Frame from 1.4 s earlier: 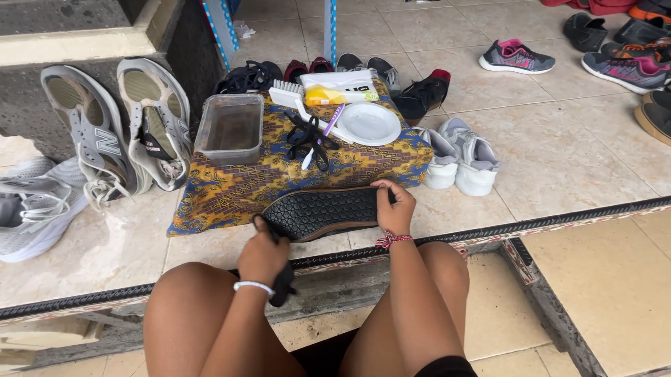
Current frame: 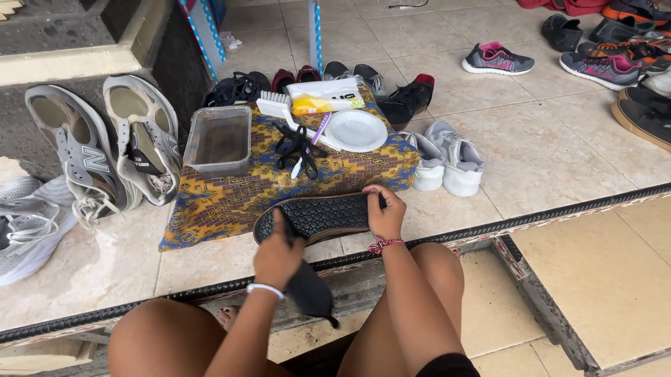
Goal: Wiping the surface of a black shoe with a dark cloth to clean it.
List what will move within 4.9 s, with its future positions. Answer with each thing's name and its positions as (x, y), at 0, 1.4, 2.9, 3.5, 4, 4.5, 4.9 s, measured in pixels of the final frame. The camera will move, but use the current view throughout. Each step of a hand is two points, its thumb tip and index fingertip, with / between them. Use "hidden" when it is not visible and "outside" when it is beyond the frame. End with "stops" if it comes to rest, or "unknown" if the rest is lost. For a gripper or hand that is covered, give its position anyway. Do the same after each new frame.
dark cloth with green underside: (306, 285) (251, 236) (290, 291) (265, 308) (276, 266) (285, 289) (293, 278)
left hand: (305, 245)/(280, 213) (291, 253)/(294, 209) (289, 249)/(283, 226) (266, 261)/(257, 242) (287, 255)/(275, 231) (301, 245)/(285, 216) (302, 220)/(292, 200)

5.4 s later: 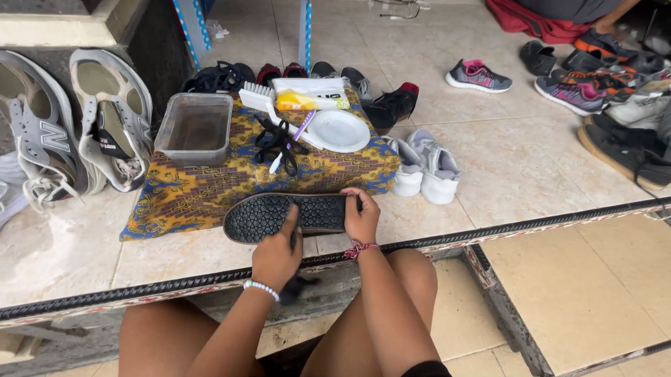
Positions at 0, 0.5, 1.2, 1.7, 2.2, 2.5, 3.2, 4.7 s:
black shoe with brown-edged sole: (285, 213) (290, 217) (293, 217) (298, 214) (297, 208) (295, 218) (285, 206) (231, 233)
dark cloth with green underside: (292, 285) (299, 298) (290, 284) (279, 234) (283, 226) (345, 220) (302, 238) (300, 218)
left hand: (298, 235)/(295, 207) (311, 259)/(305, 219) (286, 243)/(266, 207) (296, 258)/(303, 221) (286, 240)/(277, 214) (350, 230)/(351, 213) (280, 209)/(291, 201) (296, 254)/(293, 204)
right hand: (354, 193)/(342, 191) (354, 194)/(342, 191) (351, 194)/(340, 191) (352, 197)/(342, 194) (353, 196)/(342, 194) (354, 197)/(343, 194) (314, 228)/(317, 209) (344, 208)/(337, 203)

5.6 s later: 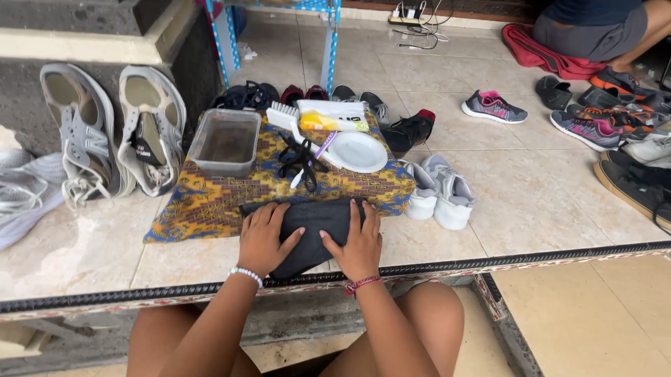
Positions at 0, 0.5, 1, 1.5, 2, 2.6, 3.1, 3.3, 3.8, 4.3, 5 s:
black shoe with brown-edged sole: (246, 247) (243, 252) (242, 249) (341, 249) (377, 238) (248, 243) (248, 245) (248, 245) (247, 250) stops
dark cloth with green underside: (311, 232) (318, 248) (317, 236) (312, 234) (303, 231) (313, 235) (320, 232) (316, 233) (317, 236) stops
left hand: (302, 229)/(287, 205) (307, 227)/(290, 218) (296, 210)/(285, 212) (310, 239)/(289, 213) (306, 240)/(286, 207) (309, 242)/(304, 216) (318, 252)/(308, 208) (320, 254)/(307, 209) (315, 263)/(307, 209) stops
right hand: (324, 232)/(353, 203) (340, 223)/(362, 231) (332, 239)/(355, 202) (343, 218)/(353, 219) (314, 236)/(325, 207) (332, 222)/(346, 220) (327, 244)/(344, 217) (330, 227)/(347, 223) (333, 232)/(342, 210) (328, 229)/(347, 218) (326, 223)/(347, 221)

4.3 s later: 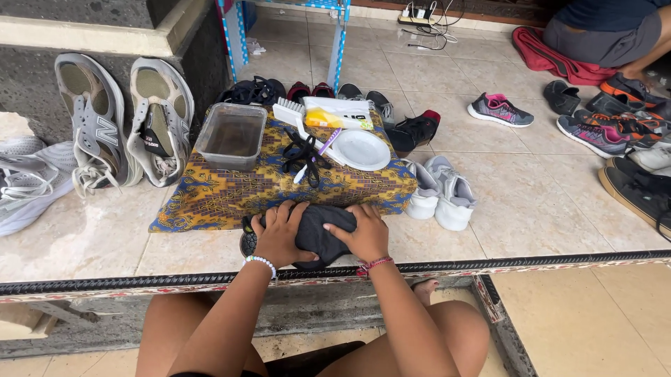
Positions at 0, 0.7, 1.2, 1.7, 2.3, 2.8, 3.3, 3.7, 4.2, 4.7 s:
black shoe with brown-edged sole: (247, 244) (244, 246) (244, 248) (246, 243) (357, 229) (250, 245) (270, 241) (286, 239) (305, 235) (305, 235)
dark cloth with green underside: (318, 231) (315, 234) (318, 237) (307, 232) (310, 233) (319, 229) (317, 230) (319, 226) (318, 208) (322, 185)
left hand: (313, 256)/(307, 205) (314, 257)/(304, 205) (315, 262)/(305, 211) (305, 254)/(304, 208) (313, 245)/(309, 208) (315, 250)/(313, 221) (296, 237)/(292, 224) (300, 251)/(299, 244) (262, 190)/(266, 196) (275, 137)/(277, 142)
right hand: (328, 225)/(347, 214) (326, 218)/(347, 217) (337, 221)/(347, 219) (311, 229)/(321, 208) (300, 227)/(309, 208) (327, 257)/(325, 219) (354, 233)/(343, 225) (340, 238)/(351, 216) (366, 206)/(365, 201) (372, 198)/(359, 198)

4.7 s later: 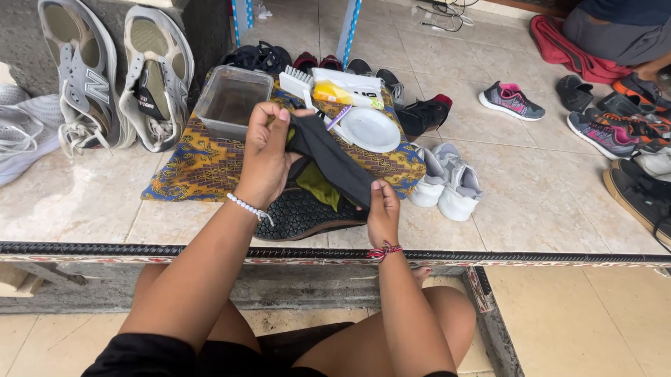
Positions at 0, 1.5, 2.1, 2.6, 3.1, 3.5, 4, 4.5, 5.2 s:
black shoe with brown-edged sole: (306, 217) hidden hidden hidden hidden hidden hidden hidden (231, 224)
dark cloth with green underside: (329, 165) (316, 213) (327, 218) (321, 225) (325, 235) (324, 237) (326, 235) (331, 231) (323, 225)
left hand: (283, 109)/(285, 115) (275, 189)/(265, 171) (301, 211)/(298, 184) (319, 195)/(311, 186) (325, 203)/(313, 200) (321, 204)/(312, 200) (327, 216)/(313, 197) (329, 217)/(312, 197) (317, 221)/(302, 191)
right hand: (378, 183)/(365, 182) (382, 196)/(380, 189) (378, 180)/(382, 177) (330, 214)/(338, 187) (327, 219)/(347, 204) (332, 204)/(348, 202) (338, 207)/(345, 197) (367, 204)/(381, 185) (370, 201)/(367, 191)

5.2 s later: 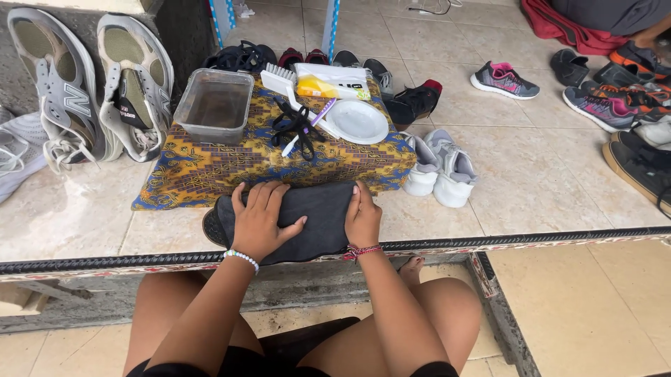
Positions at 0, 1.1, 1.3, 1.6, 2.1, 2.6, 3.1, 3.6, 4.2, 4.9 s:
black shoe with brown-edged sole: (213, 226) hidden hidden (247, 223) (248, 225) (248, 224) (243, 226) (242, 228) (322, 205) (321, 194)
left hand: (304, 217)/(287, 188) (282, 194)/(292, 192) (297, 202)/(305, 195) (316, 220)/(309, 193) (316, 234)/(305, 190) (316, 236)/(306, 194) (314, 239)/(303, 194) (309, 232)/(301, 199) (309, 233)/(306, 199) (283, 229)/(294, 213)
right hand: (359, 192)/(356, 182) (332, 194)/(342, 197) (313, 220)/(334, 193) (318, 210)/(340, 201) (320, 235)/(337, 194) (323, 211)/(343, 199) (318, 213)/(346, 198) (321, 223)/(345, 201) (335, 235)/(347, 206) (342, 237)/(339, 215)

